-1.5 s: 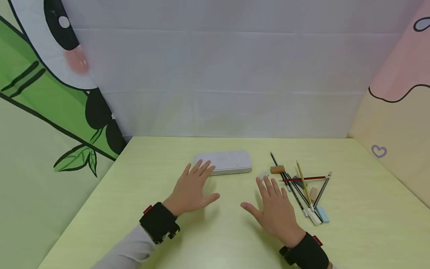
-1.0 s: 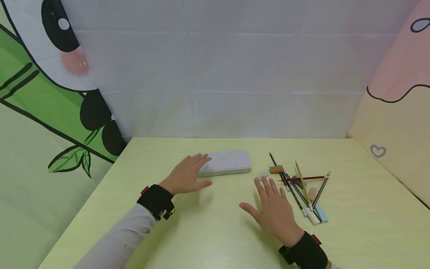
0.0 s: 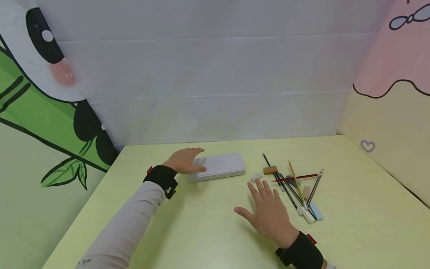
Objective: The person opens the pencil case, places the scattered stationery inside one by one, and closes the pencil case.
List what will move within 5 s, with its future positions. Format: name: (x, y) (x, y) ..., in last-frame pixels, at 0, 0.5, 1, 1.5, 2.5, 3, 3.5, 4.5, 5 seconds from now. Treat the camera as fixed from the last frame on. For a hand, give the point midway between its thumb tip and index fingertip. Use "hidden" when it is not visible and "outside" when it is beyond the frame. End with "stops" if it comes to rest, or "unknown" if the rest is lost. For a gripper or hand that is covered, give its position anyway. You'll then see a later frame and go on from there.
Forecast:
white pencil case: (216, 167) (216, 167) (217, 167) (217, 167) (215, 162) (219, 154) (227, 147) (223, 159) (221, 161)
left hand: (199, 159) (200, 162) (198, 167) (198, 167) (195, 165) (200, 163) (209, 161) (206, 177) (205, 178)

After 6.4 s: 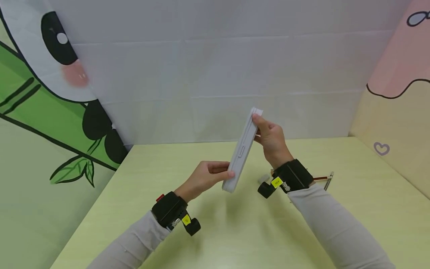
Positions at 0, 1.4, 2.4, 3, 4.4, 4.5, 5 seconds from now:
white pencil case: (243, 150) (245, 150) (243, 148) (236, 158) (239, 155) (239, 156) (234, 163)
left hand: (228, 168) (221, 165) (210, 151) (199, 155) (201, 150) (201, 150) (197, 156)
right hand: (245, 122) (252, 121) (261, 119) (262, 129) (266, 126) (266, 127) (264, 133)

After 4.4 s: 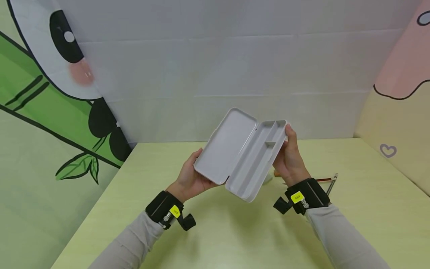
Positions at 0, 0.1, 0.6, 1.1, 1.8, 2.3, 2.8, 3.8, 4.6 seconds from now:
white pencil case: (243, 155) (242, 155) (238, 163) (238, 161) (243, 159) (236, 163) (226, 176) (228, 172) (229, 176)
left hand: (205, 149) (204, 149) (200, 154) (199, 153) (205, 165) (196, 158) (196, 147) (195, 153) (199, 158)
right hand: (270, 126) (270, 126) (268, 132) (270, 134) (276, 138) (274, 140) (256, 144) (247, 155) (246, 160)

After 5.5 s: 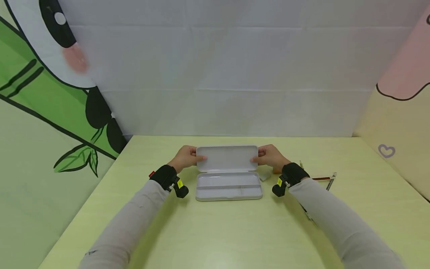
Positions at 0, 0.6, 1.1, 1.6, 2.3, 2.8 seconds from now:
yellow pencil: hidden (309, 189) (309, 189) (309, 189) (309, 185) (308, 176)
right hand: (245, 159) (261, 156) (286, 163) (301, 172) (299, 182) (298, 174)

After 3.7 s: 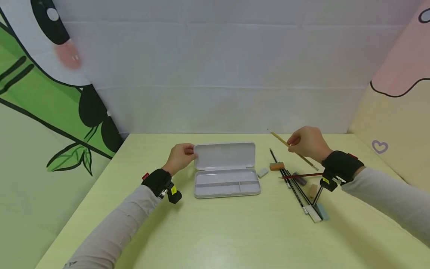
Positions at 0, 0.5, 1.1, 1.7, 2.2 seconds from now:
yellow pencil: (294, 150) (284, 146) (266, 147) (250, 147) (242, 152)
right hand: (281, 147) (272, 145) (255, 148) (242, 148) (234, 152)

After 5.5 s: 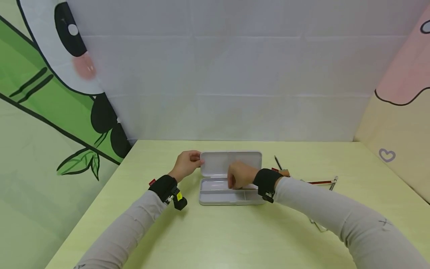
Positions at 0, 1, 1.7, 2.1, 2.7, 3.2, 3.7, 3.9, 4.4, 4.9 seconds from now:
red pencil: (312, 183) (312, 183) (312, 183) (312, 183) (298, 206) (300, 189) (288, 179) (277, 178) (243, 183) (222, 191)
right hand: (227, 186) (258, 176) (282, 190) (290, 194) (298, 199) (297, 187) (285, 176) (275, 176) (245, 179) (228, 182)

